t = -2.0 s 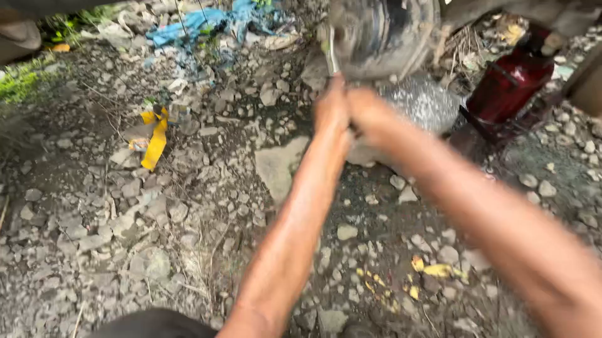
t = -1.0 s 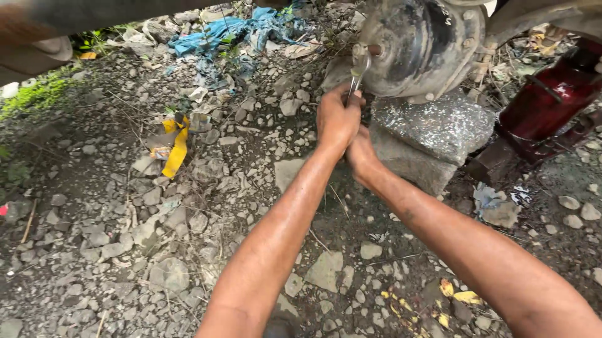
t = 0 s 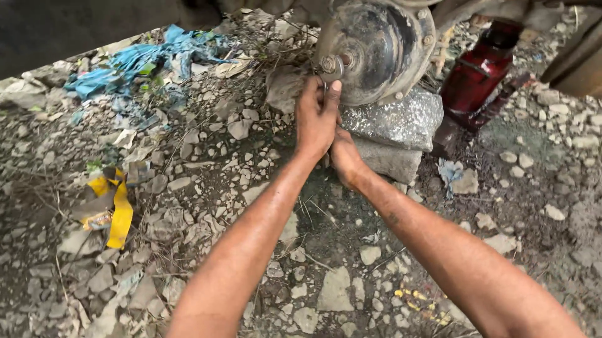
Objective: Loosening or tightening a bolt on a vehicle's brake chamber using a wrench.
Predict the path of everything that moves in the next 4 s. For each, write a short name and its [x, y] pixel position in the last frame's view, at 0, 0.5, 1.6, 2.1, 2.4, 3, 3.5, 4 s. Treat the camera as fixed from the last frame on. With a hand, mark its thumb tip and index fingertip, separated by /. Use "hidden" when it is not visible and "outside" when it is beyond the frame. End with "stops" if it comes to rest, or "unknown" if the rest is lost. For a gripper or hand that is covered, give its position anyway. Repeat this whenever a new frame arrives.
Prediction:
steel open-end wrench: [327, 86] [323, 87] [317, 117] [370, 121] [362, 128] [325, 113] [315, 101] [334, 96]
rusty hex-head bolt: [331, 64] [331, 64] [320, 86] [345, 86] [341, 82] [341, 82] [331, 70] hidden
left hand: [339, 84]/[336, 82] [334, 80]/[332, 86] [330, 131]/[332, 145] [383, 138]/[389, 134] [380, 137]/[371, 127] [331, 126]/[319, 108] [325, 120]/[326, 131] [336, 106]/[351, 113]
right hand: [327, 128]/[316, 137] [323, 136]/[314, 138] [314, 146]/[301, 152] [388, 143]/[377, 158] [374, 170]/[366, 182] [315, 153]/[304, 155] [319, 137]/[304, 134] [349, 118]/[335, 130]

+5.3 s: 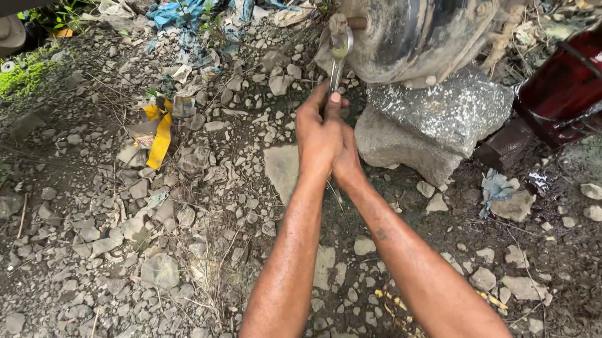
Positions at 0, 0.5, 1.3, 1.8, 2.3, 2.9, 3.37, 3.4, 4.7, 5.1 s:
steel open-end wrench: [336, 75] [334, 64] [338, 65] [339, 64] [349, 77] [352, 65] [338, 64] [339, 63] [369, 63] [367, 73]
rusty hex-head bolt: [343, 23] [343, 23] [348, 24] [329, 27] [320, 32] [320, 32] [340, 24] [341, 24] [386, 23] [378, 36]
left hand: [337, 98]/[331, 81] [332, 85]/[333, 68] [336, 81]/[342, 89] [342, 78]/[368, 85] [352, 94]/[357, 92] [348, 80]/[344, 68] [338, 80]/[342, 103] [337, 80]/[339, 105] [362, 87]/[358, 71] [366, 90]/[368, 115]
right hand: [320, 124]/[314, 124] [318, 110]/[313, 104] [334, 96]/[316, 106] [355, 91]/[336, 101] [352, 131]/[346, 135] [329, 113]/[328, 111] [331, 104]/[320, 103] [328, 104]/[319, 102] [354, 104]/[342, 109] [360, 109]/[345, 107]

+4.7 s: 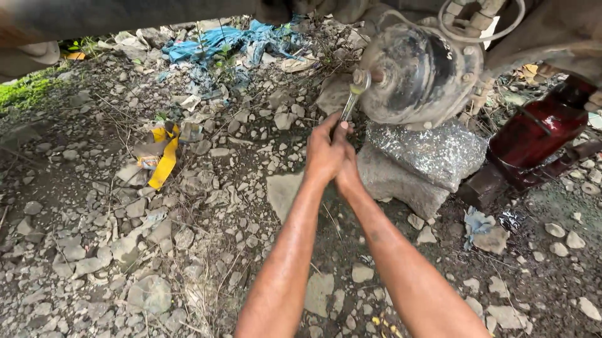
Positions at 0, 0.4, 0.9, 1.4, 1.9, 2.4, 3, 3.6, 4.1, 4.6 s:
steel open-end wrench: [350, 106] [348, 114] [355, 107] [349, 120] [339, 106] [328, 94] [349, 131] [336, 106] [327, 96] [342, 129]
rusty hex-head bolt: [365, 77] [358, 86] [347, 72] [350, 79] [350, 79] [350, 79] [350, 79] [350, 79] [345, 85] [339, 92]
left hand: [344, 124]/[341, 112] [348, 127]/[348, 148] [360, 118]/[378, 129] [351, 137]/[351, 129] [341, 122]/[342, 110] [332, 104]/[344, 120] [357, 147]/[361, 143] [337, 122]/[339, 117] [330, 98]/[341, 113] [347, 147]/[356, 158]
right hand: [336, 139]/[325, 142] [341, 143]/[328, 140] [375, 130]/[359, 144] [337, 169]/[331, 170] [334, 139]/[319, 142] [342, 114]/[326, 123] [350, 179]/[339, 181] [333, 138]/[317, 139] [327, 119]/[315, 129] [352, 164]/[335, 177]

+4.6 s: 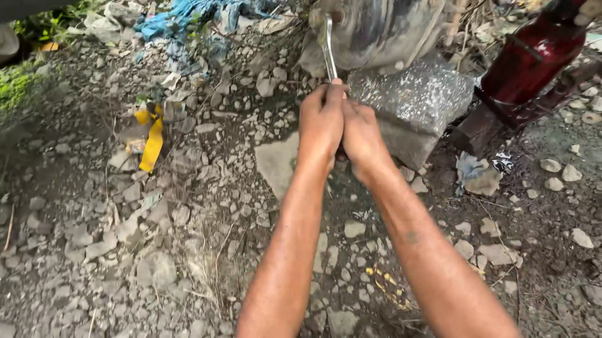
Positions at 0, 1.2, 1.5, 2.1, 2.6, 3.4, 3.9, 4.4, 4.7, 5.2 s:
steel open-end wrench: [330, 63] [327, 50] [323, 14] [344, 67] [334, 50] [315, 26] [357, 68] [344, 55] [338, 46] [320, 20]
rusty hex-head bolt: [321, 18] [334, 14] outside [338, 9] [338, 9] outside [342, 9] [342, 9] [342, 9] outside
left hand: [337, 81]/[349, 95] [328, 68]/[335, 81] [330, 42]/[340, 61] [354, 83]/[357, 89] [332, 67]/[331, 57] [320, 41]/[333, 59] [366, 80]/[371, 89] [339, 73]/[336, 71] [331, 68]/[331, 60] [324, 40]/[330, 59]
right hand: [344, 98]/[327, 115] [329, 89]/[314, 91] [326, 61]/[316, 70] [352, 117]/[340, 125] [324, 92]/[314, 99] [323, 58]/[313, 76] [373, 95]/[361, 125] [342, 90]/[325, 94] [330, 84]/[318, 84] [326, 56]/[310, 68]

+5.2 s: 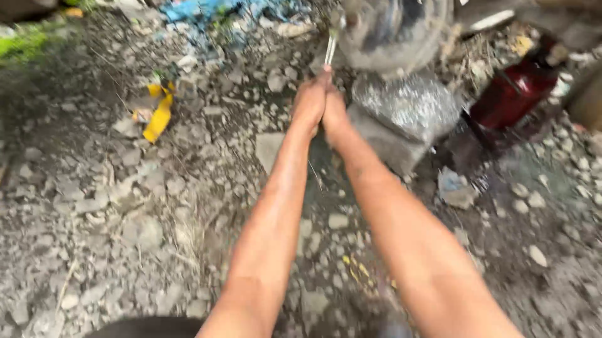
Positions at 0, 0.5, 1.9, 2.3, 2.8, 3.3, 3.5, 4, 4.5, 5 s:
steel open-end wrench: [330, 53] [354, 96] [334, 59] [341, 80] [341, 89] [340, 82] [340, 79] [318, 65] [333, 92] [345, 100]
rusty hex-head bolt: [340, 20] [350, 56] [339, 30] [337, 43] [351, 49] [351, 49] [349, 49] [326, 30] [331, 50] [348, 50]
left hand: [332, 70]/[335, 87] [363, 103]/[366, 111] [338, 78]/[342, 104] [348, 98]/[359, 113] [339, 104]/[337, 97] [332, 95]/[330, 85] [335, 95]/[337, 106] [322, 79]/[329, 103] [338, 105]/[347, 111] [349, 115]/[352, 124]
right hand: [331, 84]/[316, 92] [364, 135]/[350, 156] [334, 102]/[321, 108] [352, 112]/[337, 130] [328, 131]/[320, 129] [326, 115]/[317, 115] [329, 116]/[319, 115] [325, 91]/[309, 105] [342, 123]/[322, 137] [345, 142]/[329, 149]

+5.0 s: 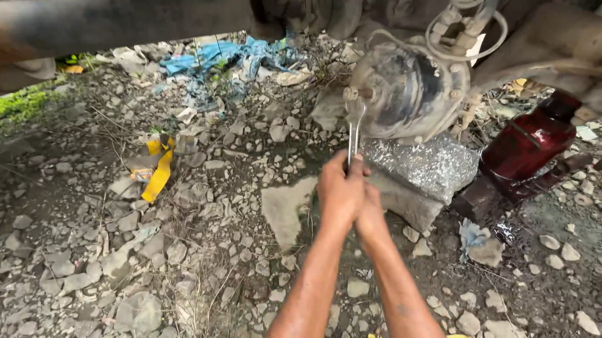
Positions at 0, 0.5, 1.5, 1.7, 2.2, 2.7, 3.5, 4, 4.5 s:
steel open-end wrench: [354, 139] [349, 140] [332, 119] [332, 108] [362, 144] [344, 131] [341, 114] [370, 116] [361, 145]
rusty hex-head bolt: [356, 94] [356, 94] [344, 94] [342, 82] [358, 96] [358, 96] [355, 90] [370, 81] [370, 101]
left hand: [360, 155]/[361, 163] [348, 158]/[347, 156] [332, 131]/[333, 149] [336, 129]/[339, 148] [370, 157]/[374, 169] [344, 148]/[345, 146] [339, 131]/[336, 145] [379, 125]/[376, 140] [370, 162]/[369, 154]
right hand: [354, 179]/[338, 185] [334, 177]/[327, 183] [318, 146]/[311, 148] [329, 142]/[317, 149] [371, 180]/[356, 193] [333, 169]/[323, 171] [327, 144]/[316, 147] [377, 142]/[361, 151] [368, 190]/[351, 205]

